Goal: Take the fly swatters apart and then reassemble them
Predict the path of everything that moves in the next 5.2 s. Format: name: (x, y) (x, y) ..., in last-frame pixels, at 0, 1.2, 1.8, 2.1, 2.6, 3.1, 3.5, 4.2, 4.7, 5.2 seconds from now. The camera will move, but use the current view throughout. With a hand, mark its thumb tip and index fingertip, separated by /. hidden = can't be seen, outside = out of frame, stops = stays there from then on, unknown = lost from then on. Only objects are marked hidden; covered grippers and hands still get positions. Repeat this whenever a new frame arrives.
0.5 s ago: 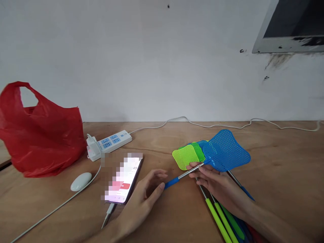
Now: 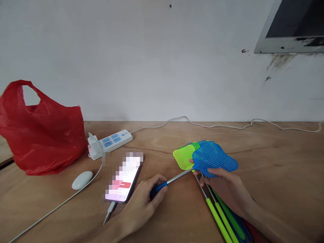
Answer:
blue fly swatter: (184, 173) (182, 188) (184, 184) (180, 193) (186, 192) (186, 192) (187, 189) (190, 192) (190, 191) (189, 188)
left hand: (167, 187)/(168, 190) (169, 193)/(167, 197) (165, 191)/(162, 198) (162, 199)/(161, 205) (157, 202)/(152, 211) (154, 204)/(149, 212) (153, 199)/(148, 205) (161, 200)/(157, 203) (168, 205)/(165, 204) (153, 202)/(146, 208)
right hand: (207, 167)/(201, 167) (189, 189)/(192, 187) (190, 185)/(194, 186) (185, 196)/(191, 194) (198, 189)/(204, 194) (204, 186)/(212, 195) (211, 185)/(212, 191) (213, 186)/(210, 193) (207, 183)/(205, 188) (214, 182)/(209, 167)

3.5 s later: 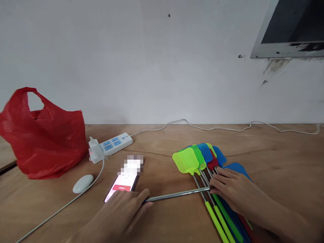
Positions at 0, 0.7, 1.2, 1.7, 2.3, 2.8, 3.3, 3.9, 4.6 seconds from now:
blue fly swatter: (186, 192) (189, 195) (189, 194) (188, 191) (190, 189) (185, 193) (169, 175) (177, 184) (193, 184)
left hand: (153, 203)/(147, 208) (161, 203)/(157, 207) (168, 209)/(165, 207) (153, 205)/(146, 211) (153, 205)/(146, 212) (162, 203)/(157, 209) (163, 189)/(155, 206) (163, 204)/(170, 211) (157, 196)/(154, 204)
right hand: (210, 188)/(211, 194) (211, 189)/(209, 196) (206, 187)/(204, 191) (213, 185)/(208, 170) (224, 170)/(221, 165) (209, 174)/(207, 167) (210, 154)/(204, 151) (199, 187)/(180, 181) (191, 196)/(193, 197)

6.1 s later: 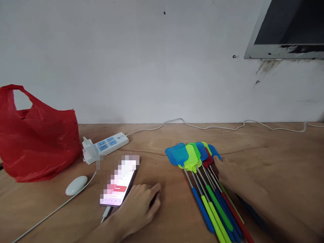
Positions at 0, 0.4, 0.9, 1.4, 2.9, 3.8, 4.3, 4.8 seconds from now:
blue mesh swatter head: (215, 152) (214, 135) (182, 147) (189, 147) (210, 154) (198, 153) (197, 151) (195, 153)
telescopic metal swatter rod: hidden (224, 158) (206, 173) (210, 178) (183, 180) (171, 175) stops
blue swatter handle grip: (252, 213) (244, 196) (238, 207) (237, 216) (168, 199) (156, 192) stops
left hand: (157, 196)/(156, 203) (157, 196)/(156, 203) (157, 196)/(156, 203) (157, 196)/(156, 204) (168, 207)/(161, 210) (165, 190)/(159, 202) stops
right hand: (226, 172)/(216, 164) (220, 157)/(218, 155) (198, 161)/(197, 163) (198, 161)/(198, 169) (193, 171)/(189, 170) (192, 180)/(192, 183) (191, 180)/(194, 184) (194, 173)/(193, 177)

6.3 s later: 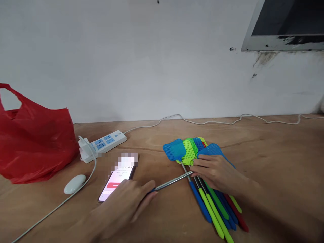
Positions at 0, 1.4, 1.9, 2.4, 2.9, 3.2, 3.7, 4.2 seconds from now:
blue mesh swatter head: (215, 156) (225, 163) (227, 160) (215, 167) (210, 167) (212, 167) (233, 146) (189, 139)
telescopic metal swatter rod: (174, 181) (175, 189) (176, 186) (177, 190) (178, 188) (176, 188) (188, 168) (213, 197)
blue swatter handle grip: (150, 192) (141, 203) (146, 198) (159, 197) (162, 195) (163, 194) (156, 193) (146, 177)
left hand: (158, 195)/(151, 204) (145, 205)/(140, 214) (153, 198)/(149, 205) (162, 201)/(158, 205) (165, 199)/(160, 204) (166, 197)/(162, 203) (155, 193)/(158, 206) (145, 178)/(142, 182)
right hand: (191, 176)/(192, 180) (204, 177)/(201, 178) (202, 175)/(200, 181) (190, 183)/(188, 184) (194, 184)/(192, 190) (188, 181)/(186, 185) (210, 163)/(202, 166) (201, 169)/(190, 166)

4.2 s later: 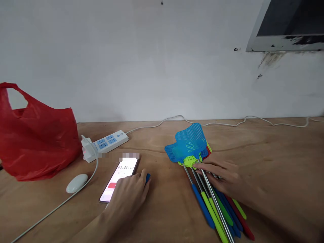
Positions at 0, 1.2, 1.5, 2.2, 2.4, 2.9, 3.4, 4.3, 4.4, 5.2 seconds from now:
blue mesh swatter head: (191, 140) (166, 183) (167, 184) (150, 161) (161, 178) (171, 179) (171, 168) (152, 164) stops
telescopic metal swatter rod: (216, 201) (227, 213) (228, 214) (211, 194) (222, 195) (222, 198) (219, 197) (215, 199) (213, 198) (191, 175)
blue swatter handle grip: (147, 179) (139, 196) (139, 196) (139, 196) (139, 196) hidden hidden hidden hidden hidden
left hand: (146, 179)/(143, 183) (152, 178)/(161, 171) (153, 176)/(159, 176) (147, 158)/(145, 168) (155, 165)/(152, 178) (155, 172)/(157, 169) (163, 189)/(171, 174) (141, 181)/(153, 169) (137, 180)/(151, 168) (153, 185)/(160, 175)
right hand: (203, 172)/(193, 168) (187, 189)/(190, 209) (190, 194)/(189, 213) (188, 184)/(194, 194) (192, 170)/(188, 176) (193, 180)/(183, 178) (192, 173)/(184, 173) (201, 159)/(209, 185) (202, 157)/(206, 180) (194, 168)/(191, 164)

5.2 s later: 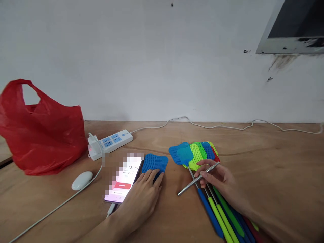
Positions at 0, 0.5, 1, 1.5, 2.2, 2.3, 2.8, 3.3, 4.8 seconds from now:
telescopic metal swatter rod: (198, 178) (199, 182) (199, 182) (201, 188) (196, 197) (193, 200) (177, 204) (167, 204) (165, 205)
left hand: (159, 187)/(165, 176) (160, 186)/(164, 173) (159, 183)/(162, 175) (158, 184)/(155, 187) (159, 185)/(160, 192) (160, 185)/(160, 193) (166, 193)/(166, 198) (169, 198)/(168, 202) (167, 194)/(167, 200)
right hand: (202, 171)/(198, 167) (200, 171)/(199, 169) (202, 168)/(198, 166) (198, 173)/(205, 160) (196, 181)/(193, 182) (196, 182)/(191, 184) (199, 178)/(194, 181) (199, 182)/(195, 185) (201, 185)/(195, 183)

